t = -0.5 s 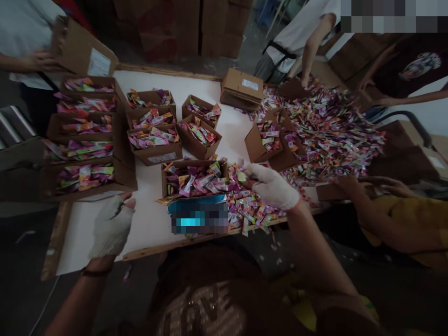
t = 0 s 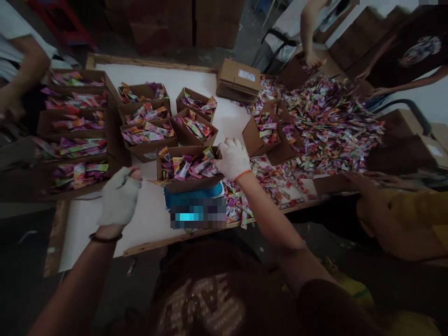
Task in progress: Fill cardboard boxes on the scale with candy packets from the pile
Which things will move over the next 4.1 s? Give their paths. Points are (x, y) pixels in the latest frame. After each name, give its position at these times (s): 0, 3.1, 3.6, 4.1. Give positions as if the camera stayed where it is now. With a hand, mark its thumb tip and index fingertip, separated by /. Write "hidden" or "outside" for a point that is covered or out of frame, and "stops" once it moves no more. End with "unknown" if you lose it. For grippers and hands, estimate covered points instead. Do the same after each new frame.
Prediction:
open cardboard box of candy: (189, 165) hidden (77, 181) (77, 181)
right hand: (211, 160)/(215, 151) (215, 188)/(217, 191) (209, 190)/(189, 169) (197, 177)/(189, 176)

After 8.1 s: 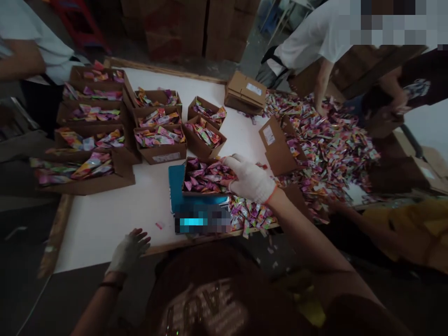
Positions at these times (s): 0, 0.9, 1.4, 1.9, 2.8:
right hand: (225, 179)/(218, 163) (264, 183)/(260, 166) (228, 179)/(219, 177) (260, 180)/(262, 157) (288, 178)/(293, 177)

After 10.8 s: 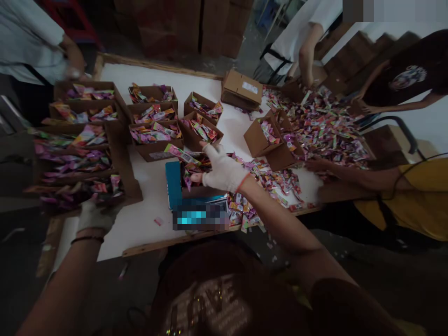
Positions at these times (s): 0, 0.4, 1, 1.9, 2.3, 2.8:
handful of candy packets: hidden hidden hidden (286, 167) (245, 167) hidden
right hand: (192, 178)/(197, 145) (201, 170)/(194, 167) (263, 174)/(265, 154) (292, 171)/(294, 170) (250, 167)/(246, 164) (253, 192)/(250, 188)

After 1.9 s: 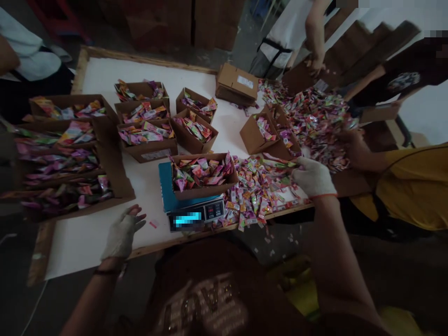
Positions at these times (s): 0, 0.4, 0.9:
handful of candy packets: (281, 166) (240, 167) hidden
left hand: (139, 207)/(138, 206) (137, 195)/(133, 193) (144, 212)/(142, 211)
right hand: (288, 170)/(290, 169) (245, 167)/(241, 164) (249, 191)/(246, 187)

